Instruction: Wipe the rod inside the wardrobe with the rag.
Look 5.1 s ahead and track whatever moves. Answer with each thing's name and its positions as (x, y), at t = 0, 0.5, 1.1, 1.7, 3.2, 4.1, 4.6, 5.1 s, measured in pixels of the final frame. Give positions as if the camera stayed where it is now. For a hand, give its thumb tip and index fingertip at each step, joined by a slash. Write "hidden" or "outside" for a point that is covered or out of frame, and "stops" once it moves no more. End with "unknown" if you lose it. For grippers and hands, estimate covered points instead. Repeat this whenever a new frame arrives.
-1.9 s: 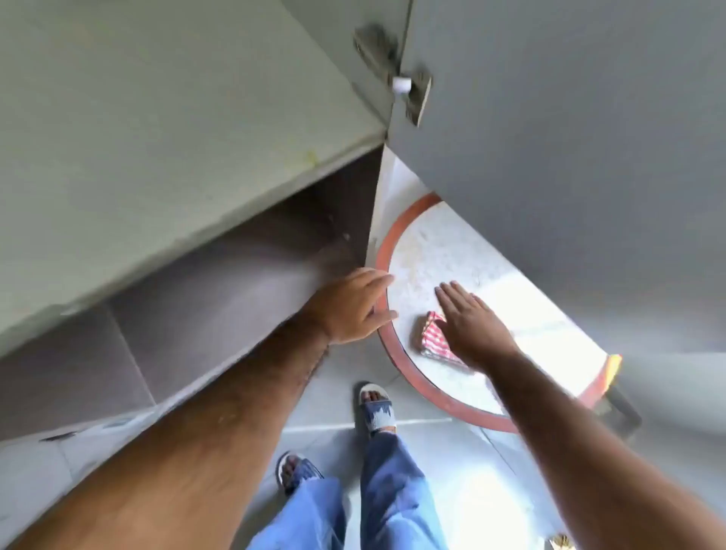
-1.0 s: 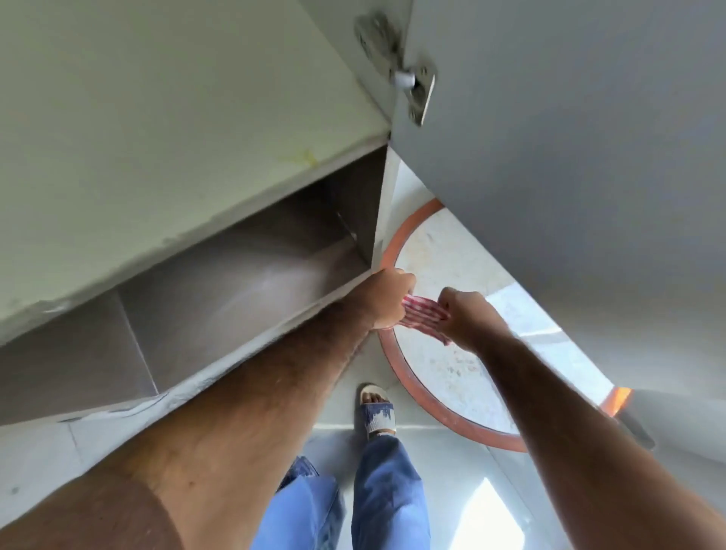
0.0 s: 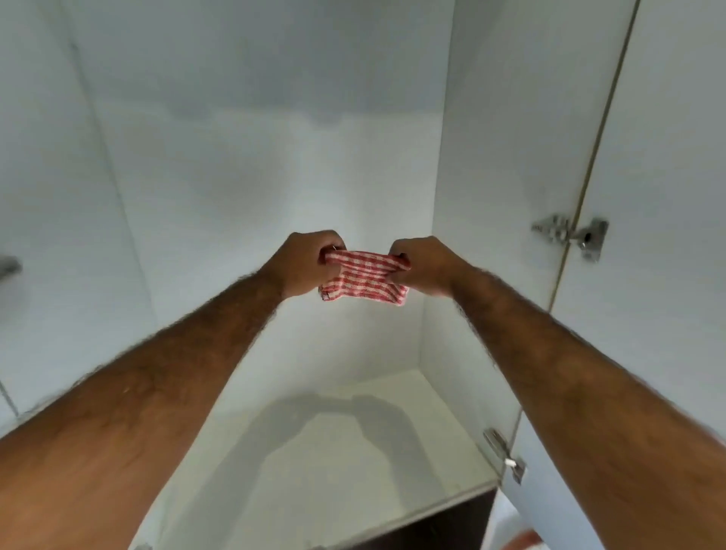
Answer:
red and white checkered rag: (364, 277) (224, 30) outside outside outside outside outside outside
left hand: (338, 267)/(340, 255) outside outside outside outside outside outside outside
right hand: (388, 274)/(390, 264) (272, 27)/outside outside outside outside outside outside outside

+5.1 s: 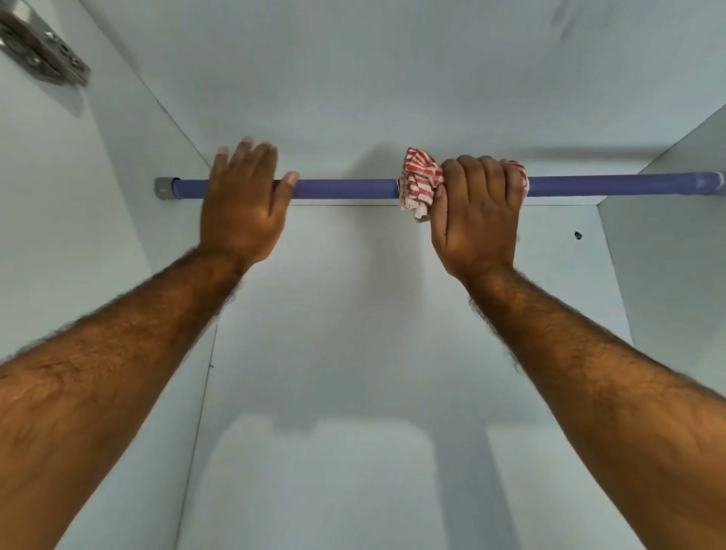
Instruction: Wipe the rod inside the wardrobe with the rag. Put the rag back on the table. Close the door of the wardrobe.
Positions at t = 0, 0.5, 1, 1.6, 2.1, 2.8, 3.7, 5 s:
red and white checkered rag: (429, 181) (319, 184) (254, 182) (303, 305) hidden hidden hidden hidden
left hand: (287, 173)/(265, 153) (225, 169)/(225, 177) (250, 171)/(245, 168) (272, 294)/(275, 286) outside unknown
right hand: (445, 186)/(454, 169) (330, 191)/(346, 166) (265, 189)/(277, 162) (354, 288)/(376, 292) outside unknown

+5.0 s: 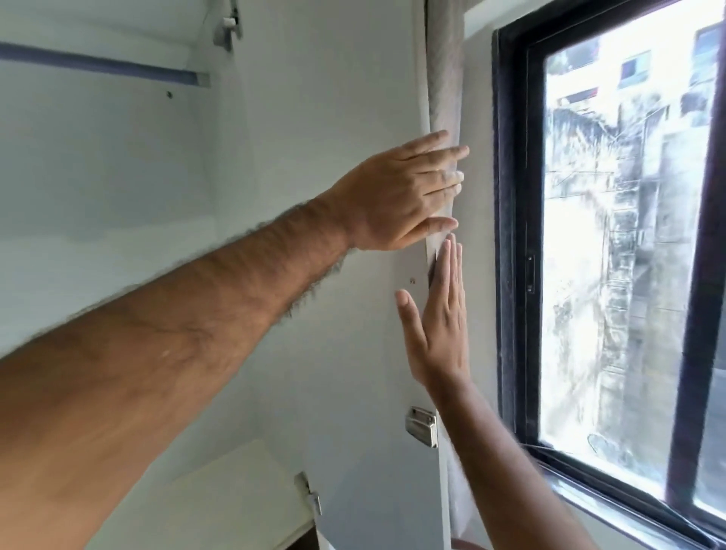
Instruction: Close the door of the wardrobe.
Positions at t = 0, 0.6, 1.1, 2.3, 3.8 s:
wood-grain wardrobe door with lock: (357, 306) (241, 297) (155, 277) (132, 267) (132, 267)
left hand: (456, 218)/(453, 175) (251, 235)/(253, 168) (37, 252)/(12, 185) outside outside
right hand: (404, 284)/(450, 241) (196, 380)/(247, 288) (30, 382)/(84, 311) outside outside

